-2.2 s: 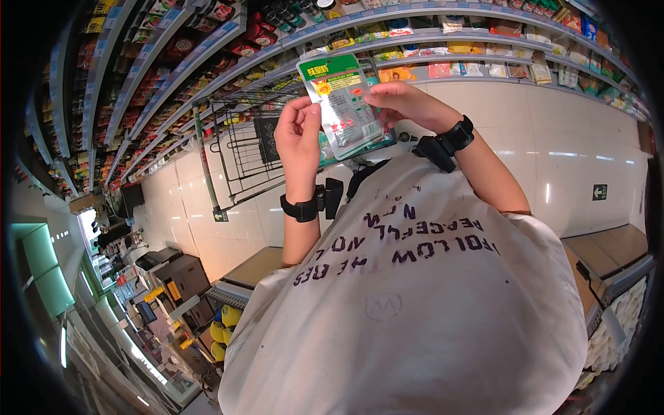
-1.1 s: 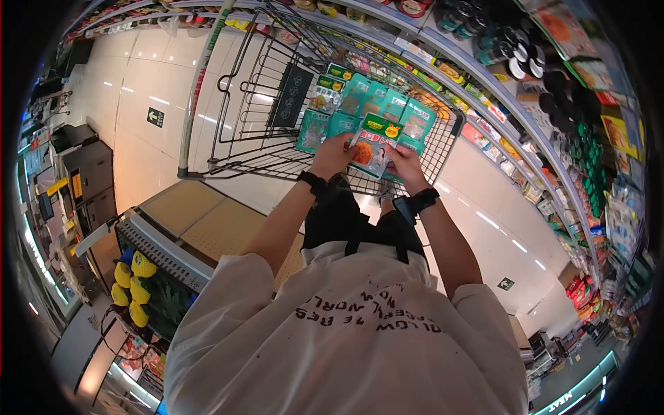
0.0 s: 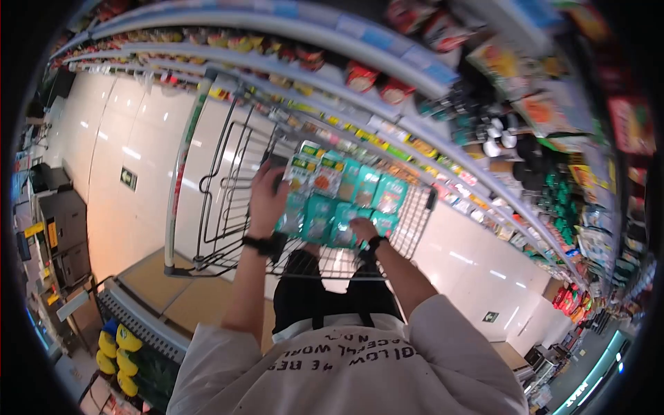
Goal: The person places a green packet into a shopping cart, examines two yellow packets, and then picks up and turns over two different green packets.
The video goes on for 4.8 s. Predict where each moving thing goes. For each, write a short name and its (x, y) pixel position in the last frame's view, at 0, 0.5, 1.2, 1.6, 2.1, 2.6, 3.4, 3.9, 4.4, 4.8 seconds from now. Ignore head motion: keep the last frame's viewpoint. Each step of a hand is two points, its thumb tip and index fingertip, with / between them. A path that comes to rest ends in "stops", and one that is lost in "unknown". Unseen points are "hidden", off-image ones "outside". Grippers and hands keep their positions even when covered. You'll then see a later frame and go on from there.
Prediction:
green and white dried radish packet: hidden (601, 165) (584, 159) (581, 288) outside outside outside outside outside outside
left hand: (285, 185)/(284, 171) (525, 216)/(531, 186) (549, 133)/(544, 103) (550, 228)/(549, 201) (360, 357)/(366, 339) (321, 398)/(331, 380) (276, 337)/(298, 331) (254, 308)/(275, 305) (246, 299)/(268, 301) (244, 307)/(269, 305)
right hand: (349, 223)/(350, 226) (512, 209)/(507, 199) (554, 154)/(557, 143) (556, 241)/(551, 226) (448, 339)/(419, 322) (416, 355)/(395, 333) (355, 379)/(344, 367) (333, 382)/(337, 372) (329, 386)/(331, 379) (341, 359)/(336, 350)

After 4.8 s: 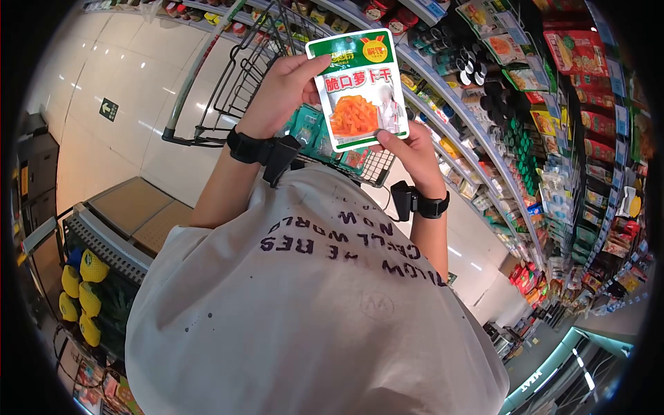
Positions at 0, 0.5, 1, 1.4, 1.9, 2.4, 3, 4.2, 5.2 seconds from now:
green and white dried radish packet: (358, 90) (357, 79) (371, 74) (408, 97) (446, 130) (477, 192) (491, 204) (400, 122) (311, 39)
left hand: (324, 57)/(336, 69) (322, 49)/(335, 58) (355, 61)/(364, 70) (374, 70)/(380, 53) (414, 106)/(411, 100) (465, 170)/(461, 164) (484, 187)/(477, 188) (368, 92)/(368, 89) (280, 27)/(282, 26)
right hand: (381, 134)/(374, 133) (378, 125)/(371, 119) (354, 111)/(384, 82) (424, 116)/(396, 83) (457, 140)/(452, 141) (480, 177)/(474, 177) (498, 206)/(491, 210) (415, 137)/(414, 135) (366, 92)/(353, 88)

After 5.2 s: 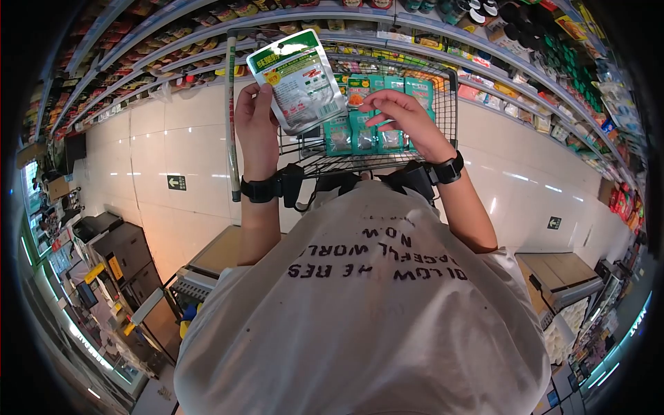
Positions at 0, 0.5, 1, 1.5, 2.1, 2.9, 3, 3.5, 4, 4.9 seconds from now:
green and white dried radish packet: (298, 82) (343, 94) (357, 133) (359, 106) (359, 106) (362, 110) (365, 105) stops
wire shopping cart: (337, 114) (337, 114) (337, 114) (337, 114) (337, 114) (337, 114) (337, 114) (350, 102) (373, 113) (416, 125)
left hand: (264, 89)/(265, 85) (304, 91)/(309, 88) (339, 105)/(347, 103) (354, 91)/(350, 90) (354, 95)/(352, 93) (339, 88)/(340, 86) (333, 81)/(334, 76) (242, 114)/(221, 99) (268, 119)/(236, 100) (543, 11)/outside
right hand: (379, 101)/(366, 102) (363, 106)/(350, 98) (369, 114)/(365, 117) (366, 94)/(368, 93) (363, 87)/(365, 76) (372, 95)/(373, 84) (383, 105)/(384, 96) (408, 168)/(410, 164) (429, 176)/(428, 166) (558, 18)/(562, 6)

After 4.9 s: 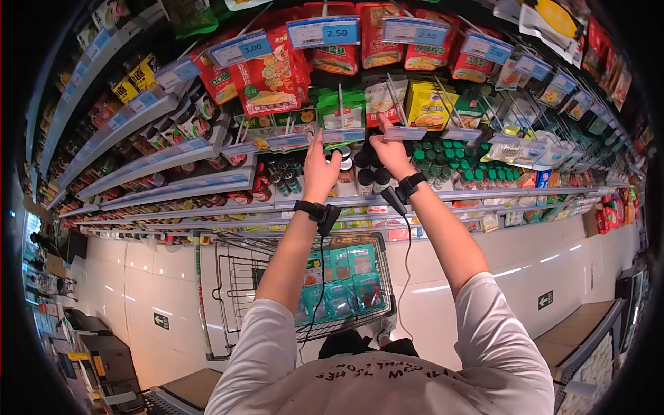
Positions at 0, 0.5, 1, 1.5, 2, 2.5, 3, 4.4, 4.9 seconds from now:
green pickled mustard greens packet: (341, 114) (346, 117) (349, 141) (358, 167) (386, 231) (452, 290) (484, 321) (477, 322) (460, 331)
green pickled mustard greens packet: hidden hidden hidden (336, 171) (359, 228) (400, 294) (443, 327) (435, 333) (418, 327)
left hand: (337, 154)/(322, 135) (344, 139)/(320, 117) (331, 156)/(316, 134) (329, 182)/(327, 171) (364, 238)/(369, 224) (400, 304)/(397, 288) (441, 338)/(435, 316) (433, 346)/(426, 321) (427, 330)/(408, 304)
right hand: (372, 139)/(378, 118) (354, 136)/(363, 120) (349, 139)/(352, 130) (361, 169)/(354, 162) (394, 233)/(386, 217) (457, 290)/(454, 272) (496, 319)/(492, 300) (496, 313)/(471, 310) (473, 327)/(458, 315)

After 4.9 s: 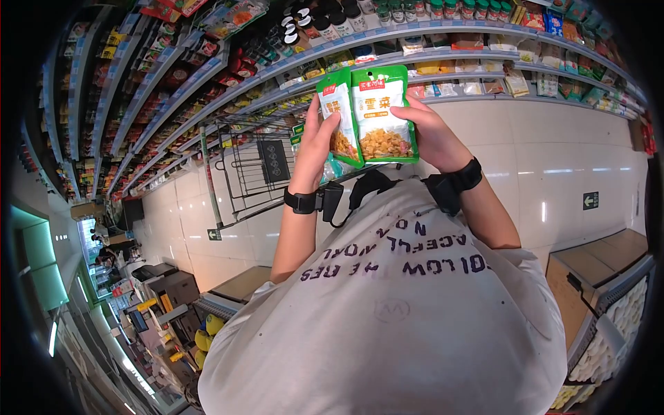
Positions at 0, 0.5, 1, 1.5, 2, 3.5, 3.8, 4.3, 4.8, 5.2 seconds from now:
green pickled mustard greens packet: (383, 114) (379, 113) (403, 104) (414, 103) (415, 120) (287, 148) (233, 161) (228, 164) (231, 158) (237, 163)
green pickled mustard greens packet: (338, 118) (344, 121) (341, 120) (316, 119) (297, 152) (223, 184) (193, 189) (197, 177) (208, 172) (216, 175)
left hand: (336, 113)/(325, 95) (320, 116)/(359, 107) (309, 111)/(367, 95) (278, 117)/(332, 86) (256, 186)/(323, 101) (195, 198)/(225, 158) (172, 199)/(192, 167) (182, 183)/(194, 166) (200, 179)/(206, 165) (206, 179)/(214, 167)
right hand: (396, 104)/(378, 94) (381, 106)/(404, 68) (412, 89)/(379, 89) (439, 87)/(391, 77) (463, 109)/(383, 88) (300, 140)/(274, 134) (239, 154)/(223, 150) (229, 152)/(221, 148) (234, 154)/(231, 149) (239, 156)/(237, 152)

